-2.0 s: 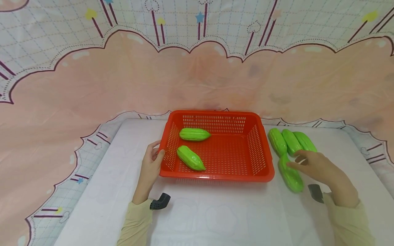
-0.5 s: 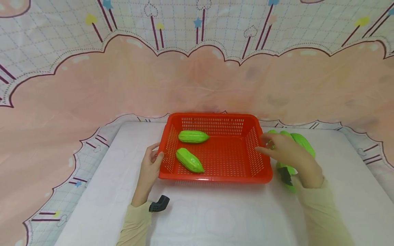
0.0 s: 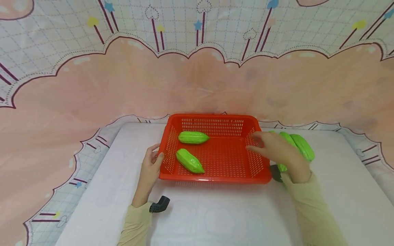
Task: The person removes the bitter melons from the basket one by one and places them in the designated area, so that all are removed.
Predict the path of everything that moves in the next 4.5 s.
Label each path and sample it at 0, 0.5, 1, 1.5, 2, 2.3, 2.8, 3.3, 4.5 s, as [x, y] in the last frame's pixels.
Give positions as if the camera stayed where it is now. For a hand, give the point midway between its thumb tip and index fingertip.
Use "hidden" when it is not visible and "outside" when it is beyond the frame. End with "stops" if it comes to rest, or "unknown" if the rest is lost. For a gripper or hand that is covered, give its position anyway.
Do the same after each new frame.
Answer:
right hand: [244, 143] [233, 144] [225, 144] [219, 145] [213, 145] [209, 146] [202, 146] [194, 146] [182, 155]

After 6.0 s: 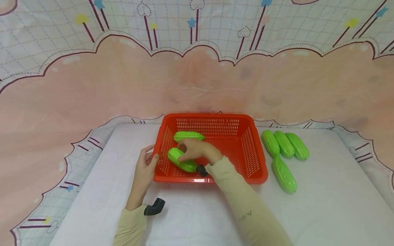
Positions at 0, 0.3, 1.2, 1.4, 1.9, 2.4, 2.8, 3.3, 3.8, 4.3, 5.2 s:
green bitter melon: [182, 160] [183, 158] [192, 155] [196, 155] [201, 154] [209, 154] [215, 153] [222, 152] [231, 151] [239, 150] [255, 149]
right hand: [174, 155] [175, 153] [184, 150] [187, 150] [193, 149] [201, 150] [208, 149] [214, 148] [225, 145] [233, 144] [249, 145]

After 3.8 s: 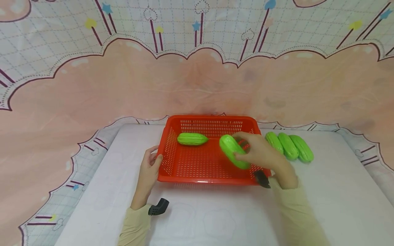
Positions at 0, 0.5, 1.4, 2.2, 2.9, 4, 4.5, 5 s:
green bitter melon: [235, 152] [242, 151] [258, 151] [270, 153] [281, 157] [298, 163] [302, 167] [303, 169]
right hand: [228, 146] [236, 146] [253, 146] [264, 147] [275, 151] [291, 157] [295, 160] [297, 164]

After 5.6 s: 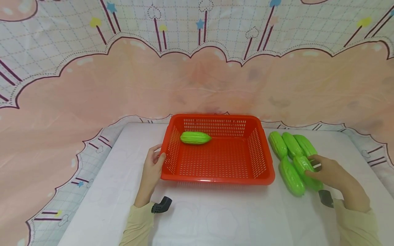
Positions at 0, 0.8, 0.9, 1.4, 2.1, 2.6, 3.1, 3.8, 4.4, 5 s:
right hand: [302, 166] [303, 167] [302, 167] [301, 164] [291, 155] [280, 151] [270, 147] [258, 146] [249, 143] [240, 140]

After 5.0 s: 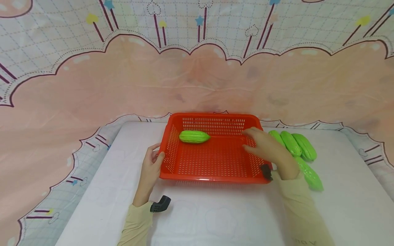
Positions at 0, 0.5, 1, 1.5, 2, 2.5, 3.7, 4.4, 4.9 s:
right hand: [239, 139] [231, 138] [225, 138] [220, 137] [215, 136] [206, 134] [190, 134] [190, 137] [189, 137]

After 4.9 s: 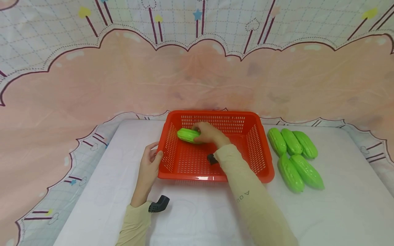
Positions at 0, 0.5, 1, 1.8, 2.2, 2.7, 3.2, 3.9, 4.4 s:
green bitter melon: [191, 136] [192, 133] [191, 131] [198, 130] [204, 129] [214, 130] [225, 132] [240, 134] [249, 135]
right hand: [188, 136] [189, 134] [189, 132] [197, 131] [203, 130] [213, 131] [224, 133] [239, 136] [249, 137]

